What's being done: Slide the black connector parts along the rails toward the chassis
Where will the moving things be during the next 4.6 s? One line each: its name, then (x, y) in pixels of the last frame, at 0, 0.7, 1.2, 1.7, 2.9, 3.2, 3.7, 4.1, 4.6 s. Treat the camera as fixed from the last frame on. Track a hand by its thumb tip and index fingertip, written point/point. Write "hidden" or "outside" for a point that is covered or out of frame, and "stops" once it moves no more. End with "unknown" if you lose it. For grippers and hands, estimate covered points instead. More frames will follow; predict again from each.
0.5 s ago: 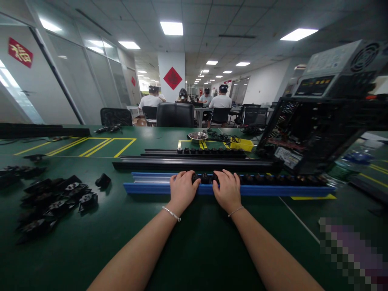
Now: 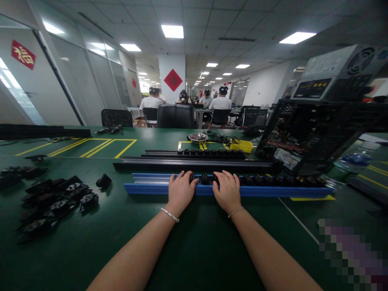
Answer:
black connector part: (192, 177) (186, 177) (182, 177) (182, 177) (175, 176) (173, 175) (170, 176) (166, 176) (163, 176)
left hand: (196, 179)/(192, 173) (190, 178)/(185, 172) (186, 177)/(182, 171) (185, 177)/(181, 171) (177, 177)/(174, 171) (176, 176)/(173, 170) (173, 176)/(170, 170) (169, 175)/(167, 170) (167, 175)/(164, 170)

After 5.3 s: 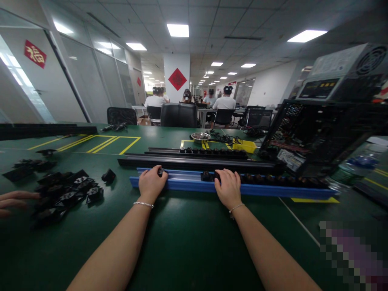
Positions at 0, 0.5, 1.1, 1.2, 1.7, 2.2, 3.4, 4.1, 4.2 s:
black connector part: (160, 172) (151, 172) (146, 172) (146, 172) (142, 172) (135, 172) (116, 177) (115, 182) (115, 182)
left hand: (163, 172)/(160, 166) (155, 172)/(151, 167) (151, 172)/(145, 169) (150, 172)/(144, 169) (147, 172)/(141, 169) (140, 171)/(135, 171) (124, 176)/(117, 176) (180, 174)/(179, 163) (194, 178)/(192, 166)

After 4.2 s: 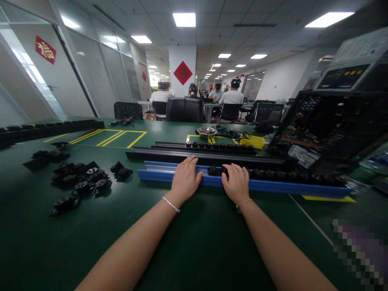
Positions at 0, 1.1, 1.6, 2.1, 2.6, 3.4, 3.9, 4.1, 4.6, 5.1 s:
black connector part: (213, 171) (207, 169) (202, 169) (199, 168) (195, 168) (193, 167) (190, 168) (188, 168) (184, 167) (180, 167)
left hand: (201, 172)/(199, 160) (211, 171)/(206, 167) (206, 170)/(200, 166) (203, 170)/(198, 166) (199, 168)/(195, 165) (197, 169)/(193, 166) (194, 168)/(191, 166) (192, 168)/(188, 165) (189, 168)/(185, 165) (184, 168)/(181, 165)

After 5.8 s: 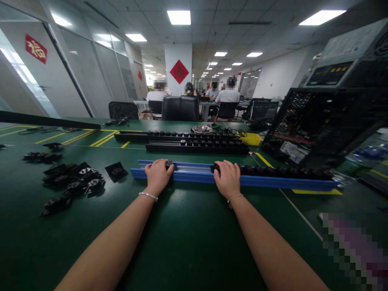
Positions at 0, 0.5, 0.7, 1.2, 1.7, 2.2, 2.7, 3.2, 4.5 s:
black connector part: (169, 165) (163, 165) (161, 165) (155, 165) (151, 164) (147, 165) (146, 164) (145, 165) (136, 165)
left hand: (172, 165)/(170, 163) (167, 164)/(164, 162) (165, 164)/(163, 162) (160, 165)/(158, 163) (156, 164)/(154, 162) (151, 164)/(148, 161) (150, 164)/(147, 161) (150, 164)/(146, 161) (140, 164)/(137, 161)

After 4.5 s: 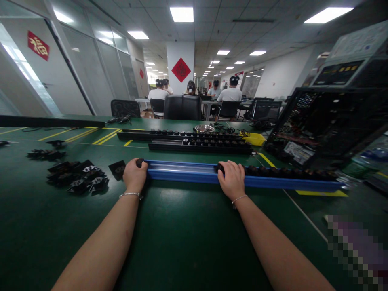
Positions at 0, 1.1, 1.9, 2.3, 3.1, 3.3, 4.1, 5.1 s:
black connector part: (140, 163) (118, 165) hidden hidden (108, 183) stops
black connector part: (219, 168) (219, 168) (219, 168) (219, 168) (216, 167) (215, 167) (205, 167) (199, 167)
left hand: (144, 163)/(141, 160) (125, 162)/(120, 162) (119, 174)/(107, 175) unknown
right hand: (220, 171)/(219, 164) (220, 171)/(219, 163) (220, 171)/(219, 164) (220, 171)/(219, 163) (219, 171)/(218, 164) (218, 172)/(217, 165) (209, 178)/(207, 166) (208, 182)/(201, 172)

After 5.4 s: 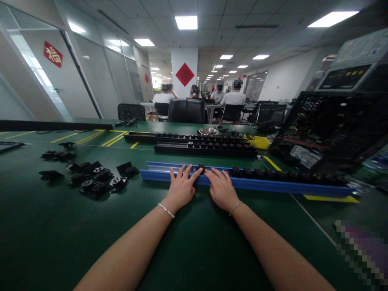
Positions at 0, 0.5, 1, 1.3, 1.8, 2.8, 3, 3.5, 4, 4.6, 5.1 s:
black connector part: (201, 169) (196, 169) (194, 169) (191, 169) (186, 168) (177, 168) (175, 167) (171, 167) (167, 166) (168, 166) (162, 166)
left hand: (192, 186)/(202, 169) (195, 186)/(202, 169) (195, 185)/(199, 170) (193, 183)/(197, 170) (191, 182)/(191, 168) (184, 180)/(182, 166) (182, 180)/(180, 166) (178, 179)/(176, 166) (175, 176)/(171, 166) (172, 166)/(166, 166) (165, 166)/(160, 166)

